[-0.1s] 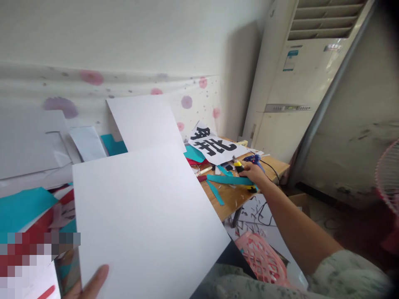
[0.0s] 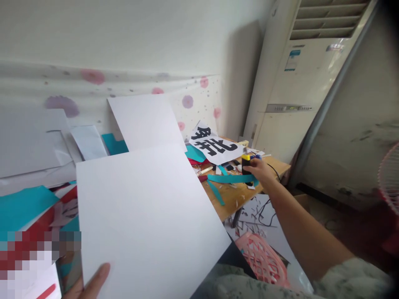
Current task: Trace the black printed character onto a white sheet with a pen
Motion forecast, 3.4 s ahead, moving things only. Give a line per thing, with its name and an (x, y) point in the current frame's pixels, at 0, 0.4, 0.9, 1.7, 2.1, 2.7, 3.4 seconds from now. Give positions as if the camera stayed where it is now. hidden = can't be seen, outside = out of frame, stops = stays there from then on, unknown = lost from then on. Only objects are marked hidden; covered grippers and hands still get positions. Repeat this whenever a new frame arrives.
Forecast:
large white sheet: hidden (156, 225) (153, 230) (158, 222) (163, 230) (169, 208) (169, 215)
yellow and black utility knife: hidden (226, 177) (189, 226) (180, 252) (182, 251) (185, 224) (147, 259)

